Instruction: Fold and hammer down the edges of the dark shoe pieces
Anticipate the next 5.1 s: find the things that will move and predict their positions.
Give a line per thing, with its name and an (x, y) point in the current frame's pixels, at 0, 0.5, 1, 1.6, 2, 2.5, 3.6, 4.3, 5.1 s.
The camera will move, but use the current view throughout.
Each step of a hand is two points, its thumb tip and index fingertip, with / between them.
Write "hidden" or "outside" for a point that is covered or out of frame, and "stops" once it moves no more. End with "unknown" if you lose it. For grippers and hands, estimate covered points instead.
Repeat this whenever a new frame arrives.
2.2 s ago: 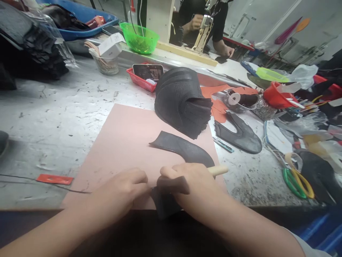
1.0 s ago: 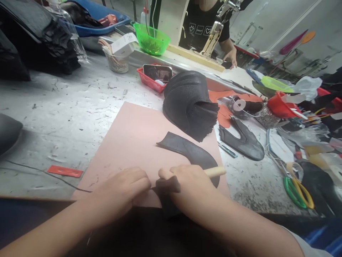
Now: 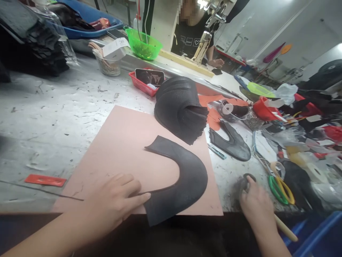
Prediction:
wooden-handled hammer: (259, 203) (261, 206) (261, 206) (261, 206) (261, 206) (261, 206) (229, 178) (218, 168) (207, 145)
dark U-shaped shoe piece: (192, 177) (198, 172) (195, 167) (194, 175) (203, 184) (203, 178) (200, 176) (199, 179) (196, 175)
thin black tape strip: (68, 196) (62, 202) (63, 205) (64, 205) (61, 209) hidden (74, 201) (80, 201) hidden
left hand: (130, 197)/(151, 197) (135, 219)/(144, 212) (132, 218)/(150, 199) (131, 210)/(154, 204) (139, 217)/(157, 209) (140, 210)/(144, 212) (136, 191)/(158, 188) (134, 194)/(157, 188) (132, 194)/(155, 185)
right hand: (246, 188)/(247, 176) (184, 197)/(172, 180) (192, 185)/(184, 171) (181, 244)/(164, 237) (213, 219)/(201, 209) (195, 218)/(188, 195) (213, 182)/(202, 170) (212, 175)/(202, 167) (196, 155)/(192, 157)

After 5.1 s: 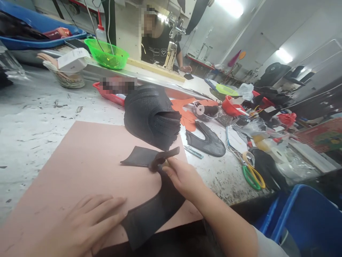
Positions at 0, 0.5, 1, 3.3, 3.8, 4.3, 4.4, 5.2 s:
wooden-handled hammer: (167, 158) (230, 181) (228, 187) stops
dark U-shaped shoe piece: (172, 187) (174, 184) (176, 181) (215, 142) (218, 144) stops
dark U-shaped shoe piece: hidden hidden hidden hidden (145, 107) (130, 189) (140, 194) (138, 196)
metal thread snips: (193, 152) (193, 152) (189, 152) hidden (100, 146) (96, 148) stops
thin black tape strip: hidden hidden (103, 227) hidden hidden hidden hidden (108, 210)
right hand: (167, 167)/(165, 168) (225, 175)/(223, 168) (195, 155)/(188, 152) (206, 128)/(206, 124) (151, 133)/(151, 127) (167, 197)/(162, 193) (184, 201)/(177, 201) (197, 218)/(188, 202)

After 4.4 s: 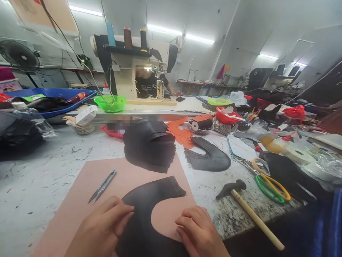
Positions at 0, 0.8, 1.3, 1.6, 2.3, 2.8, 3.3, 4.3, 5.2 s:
wooden-handled hammer: (245, 207) (245, 207) (245, 207) (245, 207) (245, 207) (244, 198) (227, 212) (208, 204) (204, 206)
dark U-shaped shoe piece: (137, 223) (135, 225) (140, 219) (139, 218) (135, 214) (134, 225) (136, 220) (140, 213) (136, 215)
thin black tape strip: hidden (107, 239) (115, 230) (115, 230) (108, 233) (111, 236) (119, 233) (121, 230) (112, 233)
left hand: (130, 210)/(133, 214) (183, 207)/(184, 216) (185, 205)/(182, 219) (185, 206)/(182, 219) (172, 215)/(178, 221) (182, 211)/(189, 211) (180, 220)/(189, 215) (179, 214)/(188, 218) (171, 219)/(176, 230)
right hand: (183, 226)/(176, 227) (198, 246)/(189, 227) (202, 239)/(191, 223) (199, 242)/(191, 222) (192, 231)/(187, 212) (242, 198)/(239, 184) (218, 201)/(213, 205) (204, 202)/(203, 206) (196, 207)/(194, 210)

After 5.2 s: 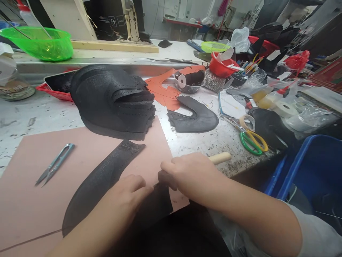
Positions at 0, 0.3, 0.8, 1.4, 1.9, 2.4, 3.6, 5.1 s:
wooden-handled hammer: (182, 170) (177, 173) (169, 177) (160, 184) (149, 189) (140, 194) (111, 214) (133, 191)
dark U-shaped shoe piece: (88, 202) (86, 203) (83, 207) (83, 203) (105, 254) (107, 255) outside (128, 201)
thin black tape strip: (43, 236) (40, 239) (34, 242) outside outside outside outside outside
left hand: (140, 192)/(148, 200) (136, 195)/(144, 204) (128, 199)/(140, 205) (118, 206)/(130, 212) (113, 212)/(126, 215) (104, 214)/(118, 219) (82, 227)/(98, 233) (102, 215)/(109, 224)
right hand: (170, 176)/(168, 179) (168, 178)/(164, 180) (163, 184)/(158, 185) (153, 190)/(147, 192) (147, 192)/(141, 195) (138, 198)/(133, 200) (119, 207)/(112, 215) (131, 189)/(127, 194)

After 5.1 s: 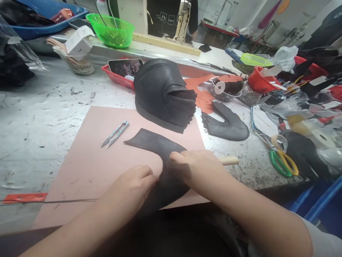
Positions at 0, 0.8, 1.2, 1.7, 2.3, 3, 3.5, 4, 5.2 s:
wooden-handled hammer: (190, 166) (179, 171) (173, 180) (162, 180) (144, 188) (123, 196) (117, 200) (108, 197) (235, 178)
dark U-shaped shoe piece: (174, 175) (171, 156) (175, 155) (172, 155) (170, 157) (162, 160) (157, 161) (155, 162) (164, 178)
thin black tape strip: (77, 201) (59, 203) (51, 204) (42, 207) (14, 220) (2, 221) outside outside outside
left hand: (152, 180)/(153, 189) (136, 187)/(145, 194) (126, 191)/(138, 197) (112, 203)/(134, 200) (108, 201)/(123, 204) (98, 204)/(109, 210) (89, 206)/(92, 219) (87, 205)/(89, 219) (92, 224)/(96, 234)
right hand: (179, 165)/(173, 169) (172, 175)/(165, 177) (166, 181)/(162, 182) (160, 184)/(152, 187) (148, 186)/(142, 192) (136, 190)/(134, 199) (133, 193)/(132, 201) (128, 191)/(125, 197) (229, 168)/(226, 153)

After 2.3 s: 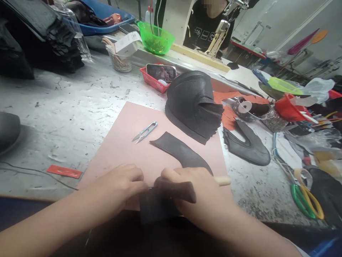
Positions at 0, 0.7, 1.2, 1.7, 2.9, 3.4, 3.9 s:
wooden-handled hammer: (184, 187) (165, 190) (159, 191) (153, 187) (259, 202) (254, 189) (254, 189)
dark U-shaped shoe piece: (199, 163) (193, 165) (189, 165) (188, 164) (192, 183) (187, 191) (187, 178)
metal thread snips: (145, 132) (145, 132) (145, 132) (145, 132) (145, 132) (141, 137) (146, 200)
thin black tape strip: (65, 185) (55, 183) (52, 184) (49, 185) (45, 192) (33, 193) (36, 192)
left hand: (134, 190)/(147, 197) (125, 190)/(135, 199) (117, 190)/(121, 203) (117, 189)/(118, 202) (121, 208)/(124, 219) (116, 206)/(116, 207) (114, 203)/(109, 212)
right hand: (175, 186)/(169, 191) (163, 187)/(161, 194) (160, 189)/(159, 196) (156, 186)/(152, 191) (250, 189)/(248, 173) (145, 135)/(139, 134) (148, 202)/(149, 202)

